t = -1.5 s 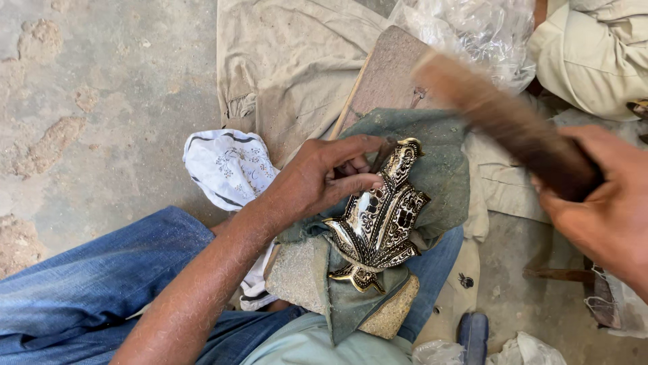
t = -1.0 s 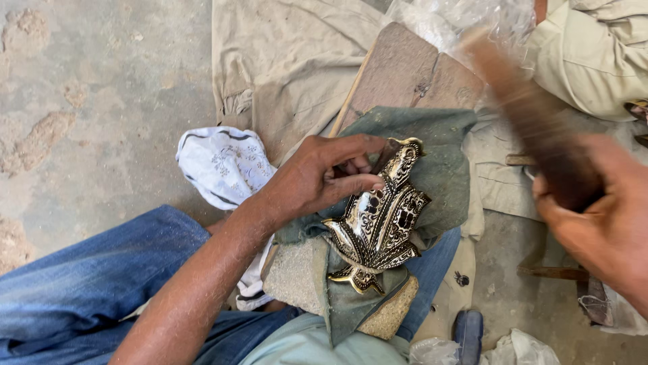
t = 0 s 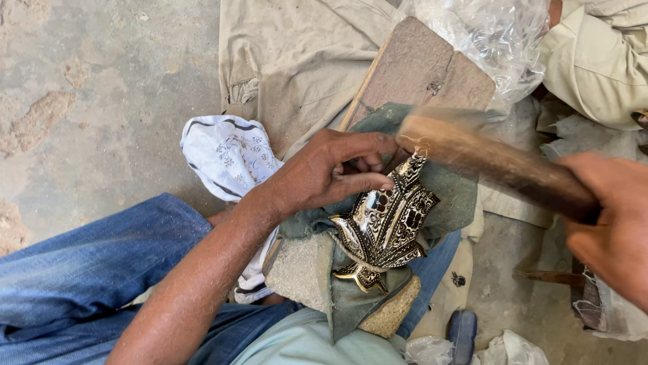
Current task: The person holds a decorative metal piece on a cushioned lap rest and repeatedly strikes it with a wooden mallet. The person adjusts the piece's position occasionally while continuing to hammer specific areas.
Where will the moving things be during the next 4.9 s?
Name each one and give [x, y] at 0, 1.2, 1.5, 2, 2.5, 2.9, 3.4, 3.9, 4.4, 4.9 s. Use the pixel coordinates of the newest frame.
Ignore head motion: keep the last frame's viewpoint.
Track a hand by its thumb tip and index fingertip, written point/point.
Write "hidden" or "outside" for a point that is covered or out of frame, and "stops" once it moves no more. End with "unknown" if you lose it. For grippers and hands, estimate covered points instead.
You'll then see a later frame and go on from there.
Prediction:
wooden mallet stick: [501, 165] [469, 81] [441, 52] [540, 27] [462, 91] [620, 125] [496, 156] [504, 172] [605, 183] [600, 136]
small dark metal chisel: [394, 162] [337, 142] [343, 142] [343, 142] [357, 136] [399, 143] [407, 153] [415, 160] [387, 139] [400, 145]
left hand: [389, 186]/[403, 144] [358, 156]/[337, 152] [361, 160]/[346, 140] [366, 156]/[344, 152] [371, 156]/[358, 141] [393, 170]/[404, 130] [405, 175]/[421, 138] [408, 180]/[425, 145] [392, 166]/[383, 140] [398, 173]/[405, 135]
right hand: [569, 216]/[553, 184] [561, 121]/[543, 71] [548, 98]/[520, 50] [549, 119]/[527, 64] [581, 140]/[554, 100] [537, 173]/[565, 148] [531, 219]/[532, 190] [488, 221]/[502, 197] [528, 214]/[558, 189] [536, 193]/[546, 160]

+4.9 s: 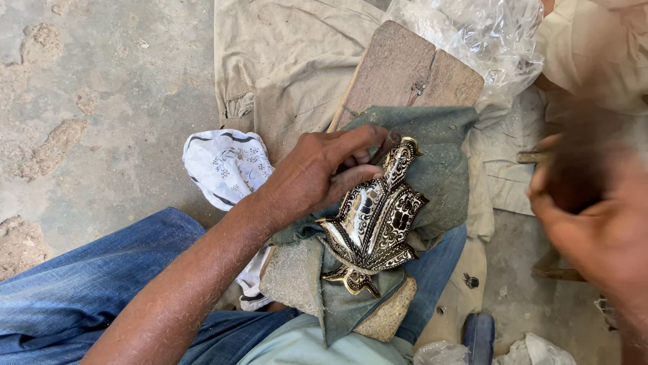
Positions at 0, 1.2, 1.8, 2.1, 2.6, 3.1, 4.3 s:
wooden mallet stick: [587, 127] [573, 116] [593, 93] [499, 155] [559, 98] [489, 78] [531, 94]
small dark metal chisel: [383, 151] [364, 154] [373, 165] [375, 164] [363, 152] [369, 146] [379, 150]
left hand: [383, 178]/[387, 141] [367, 183]/[372, 143] [370, 191]/[378, 151] [369, 190]/[378, 153] [377, 175]/[357, 161] [379, 173]/[369, 137] [382, 180]/[378, 145]
right hand: [530, 189]/[535, 155] [543, 195]/[561, 191] [529, 166]/[546, 127] [542, 209]/[533, 177] [565, 164]/[579, 138] [571, 146]/[553, 99] [531, 160]/[522, 133]

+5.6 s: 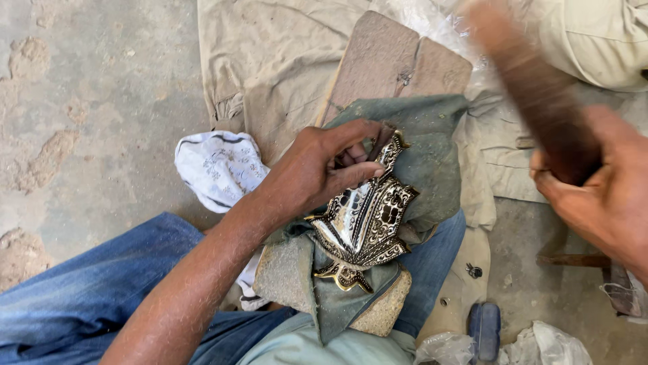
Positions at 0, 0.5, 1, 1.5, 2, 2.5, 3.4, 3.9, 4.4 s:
wooden mallet stick: [535, 96] [629, 121] [450, 89] [568, 55] [564, 151] [506, 188] [505, 192] [600, 164] [430, 95]
small dark metal chisel: [378, 146] [356, 133] [347, 140] [373, 134] [399, 153] [399, 156] [403, 163] [361, 161] [337, 167]
left hand: [382, 171]/[388, 133] [368, 161]/[355, 142] [363, 162]/[342, 154] [381, 168]/[372, 137] [395, 181]/[406, 145] [396, 183]/[410, 143] [395, 188]/[413, 150] [367, 187]/[361, 162] [353, 182]/[333, 158]
right hand: [534, 160]/[543, 127] [570, 146]/[575, 131] [534, 105]/[498, 71] [551, 119]/[571, 68] [533, 236]/[539, 199] [537, 243]/[550, 225] [526, 251]/[535, 223] [530, 233]/[550, 187] [517, 143]/[481, 79]

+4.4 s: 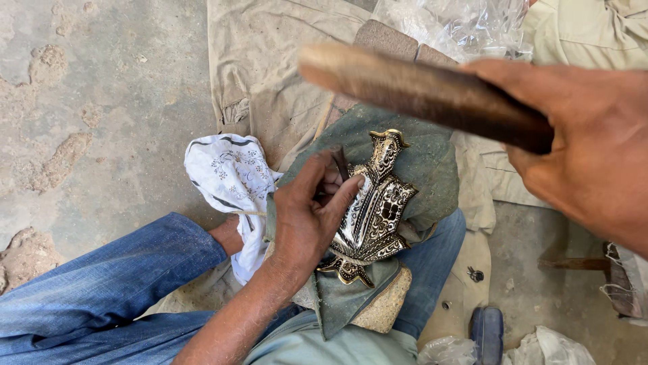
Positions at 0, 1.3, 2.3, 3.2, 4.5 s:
wooden mallet stick: [430, 96] [456, 79] [446, 142] [450, 148] [417, 65]
small dark metal chisel: [342, 166] [356, 163] [363, 166] [371, 169] [350, 150]
left hand: [357, 181]/[338, 158] [365, 189]/[355, 159] [370, 191]/[362, 159] [376, 194]/[377, 158] [361, 177]/[353, 145]
right hand: [515, 141]/[478, 80] [484, 148]/[460, 83] [501, 179]/[475, 132] [504, 179]/[478, 135] [522, 136]/[509, 102]

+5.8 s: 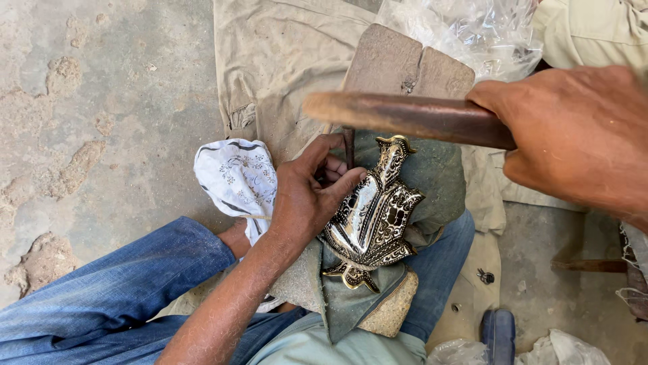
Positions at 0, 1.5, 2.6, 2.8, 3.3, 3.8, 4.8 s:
wooden mallet stick: [415, 118] [399, 67] [562, 179] [512, 192] [607, 195] [619, 158] [486, 168]
small dark metal chisel: [349, 150] [344, 148] [415, 183] [417, 184] [418, 188] [409, 175] [403, 172]
left hand: [363, 174]/[352, 139] [358, 171]/[346, 142] [401, 204]/[426, 173] [402, 207]/[429, 174] [403, 208]/[426, 179] [398, 200]/[419, 163] [392, 198]/[407, 161]
right hand: [534, 160]/[502, 134] [503, 126]/[482, 93] [529, 245]/[545, 218] [529, 241]/[541, 215] [532, 225]/[544, 204] [547, 227]/[560, 194] [527, 223]/[527, 181]

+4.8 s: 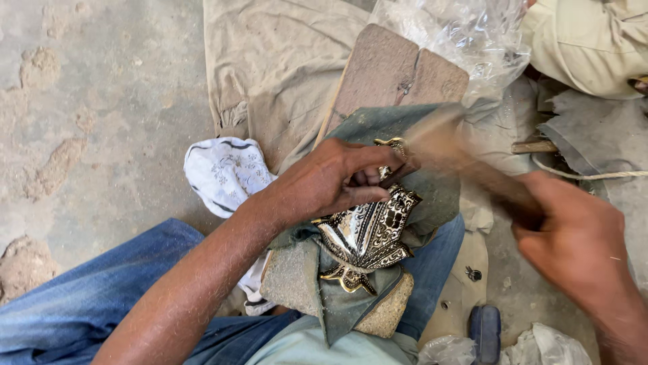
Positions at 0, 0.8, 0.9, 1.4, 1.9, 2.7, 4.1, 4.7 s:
wooden mallet stick: [478, 170] [469, 162] [511, 140] [594, 198] [593, 166] [585, 136] [465, 140] [469, 132]
small dark metal chisel: [398, 174] [397, 173] [399, 171] [400, 168] [395, 166] [386, 157] [379, 169] [378, 167]
left hand: [388, 200]/[403, 163] [390, 197]/[406, 156] [392, 194]/[412, 154] [386, 195]/[400, 152] [387, 193]/[402, 147] [395, 183]/[380, 165] [394, 184]/[369, 184] [392, 183]/[374, 175]
right hand: [517, 224]/[517, 183] [513, 219]/[509, 182] [507, 207]/[514, 178] [543, 194]/[568, 160] [525, 208]/[549, 172] [509, 207]/[525, 181] [543, 179]/[535, 137] [546, 181]/[548, 151]

